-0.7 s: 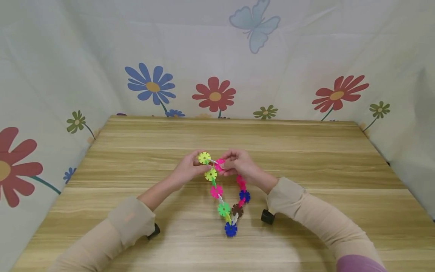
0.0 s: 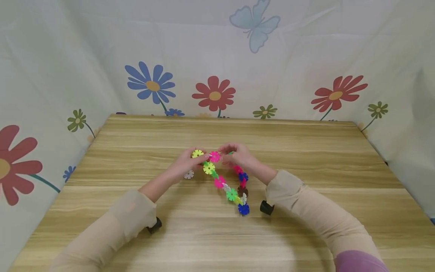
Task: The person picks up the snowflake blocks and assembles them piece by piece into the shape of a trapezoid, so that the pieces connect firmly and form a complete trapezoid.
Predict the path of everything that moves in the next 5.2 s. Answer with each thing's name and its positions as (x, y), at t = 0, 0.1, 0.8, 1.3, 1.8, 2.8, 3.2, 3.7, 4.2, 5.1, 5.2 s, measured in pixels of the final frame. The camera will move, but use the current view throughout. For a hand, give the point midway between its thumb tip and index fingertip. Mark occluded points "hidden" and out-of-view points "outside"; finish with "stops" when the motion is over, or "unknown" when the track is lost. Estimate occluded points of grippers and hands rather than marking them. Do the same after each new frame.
multicolored snowflake block assembly: (224, 181) (223, 178) (210, 149) (207, 150) (207, 151) (211, 166) (217, 178) (217, 182) (219, 184) (220, 191) (220, 191)
white snowflake block: (189, 175) (189, 175) (189, 175) (187, 174) (190, 178) (213, 165) (221, 155) (222, 157) (223, 158) (223, 163) (223, 163)
left hand: (204, 154) (202, 151) (190, 136) (184, 134) (184, 134) (191, 144) (198, 148) (200, 148) (201, 151) (203, 158) (203, 158)
right hand: (215, 155) (215, 153) (191, 170) (184, 173) (186, 177) (209, 164) (218, 155) (220, 156) (219, 159) (219, 164) (220, 164)

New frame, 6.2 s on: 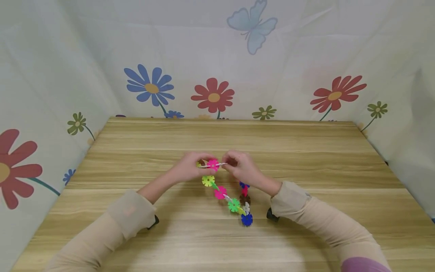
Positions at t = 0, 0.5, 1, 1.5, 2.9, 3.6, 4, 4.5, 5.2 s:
multicolored snowflake block assembly: (226, 192) (227, 192) (227, 192) (228, 192) (224, 195) (224, 198) (224, 200) (220, 190) (215, 167)
white snowflake block: (222, 164) (222, 166) (224, 168) (224, 168) (219, 164) (218, 169) (219, 171) (211, 164) (198, 152)
left hand: (213, 165) (213, 167) (215, 168) (217, 168) (211, 165) (211, 170) (211, 172) (204, 165) (194, 152)
right hand: (217, 165) (220, 166) (228, 152) (225, 153) (222, 160) (221, 165) (220, 166) (224, 161) (228, 167)

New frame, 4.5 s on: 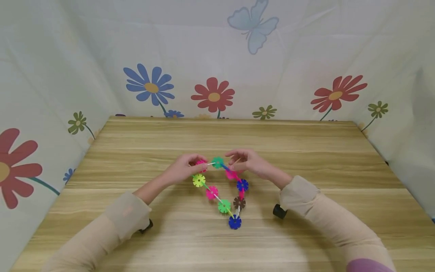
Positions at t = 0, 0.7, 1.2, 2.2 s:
multicolored snowflake block assembly: (220, 190) (215, 167) (221, 164) (237, 155)
white snowflake block: (211, 164) (198, 152) (200, 154) (220, 146)
left hand: (204, 165) (193, 152) (200, 158) (217, 149)
right hand: (224, 161) (228, 167) (232, 163) (246, 150)

